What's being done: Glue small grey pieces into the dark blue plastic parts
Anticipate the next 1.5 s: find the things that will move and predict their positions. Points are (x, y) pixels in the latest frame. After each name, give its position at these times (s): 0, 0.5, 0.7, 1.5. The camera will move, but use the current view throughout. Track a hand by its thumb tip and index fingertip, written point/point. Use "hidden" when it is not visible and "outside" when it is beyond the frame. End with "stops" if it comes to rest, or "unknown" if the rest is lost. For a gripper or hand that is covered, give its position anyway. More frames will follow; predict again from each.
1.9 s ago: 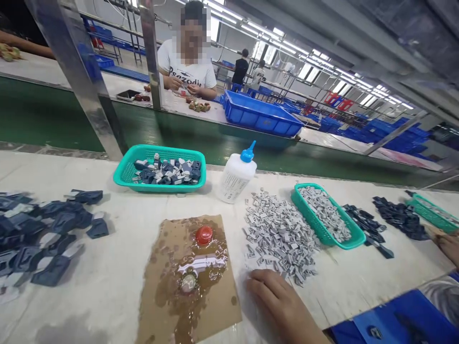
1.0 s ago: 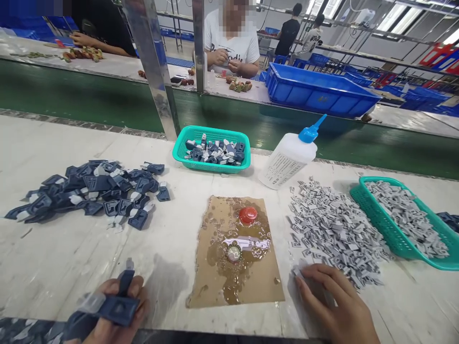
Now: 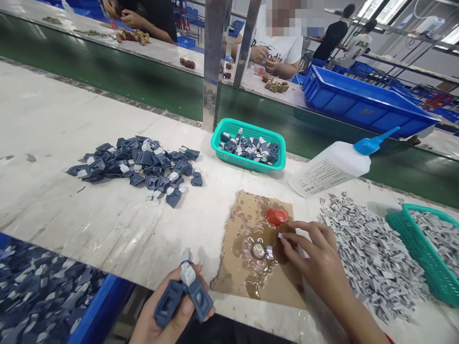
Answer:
bunch of dark blue plastic parts: (184, 294) (185, 289) (190, 286) (224, 292)
small grey piece: (280, 236) (288, 236) (285, 237) (258, 284)
left hand: (199, 285)/(196, 269) (196, 278)/(197, 267) (200, 276)/(202, 266) (240, 285)/(236, 272)
right hand: (286, 239)/(283, 237) (294, 239)/(292, 238) (296, 239)/(295, 238) (267, 291)/(262, 284)

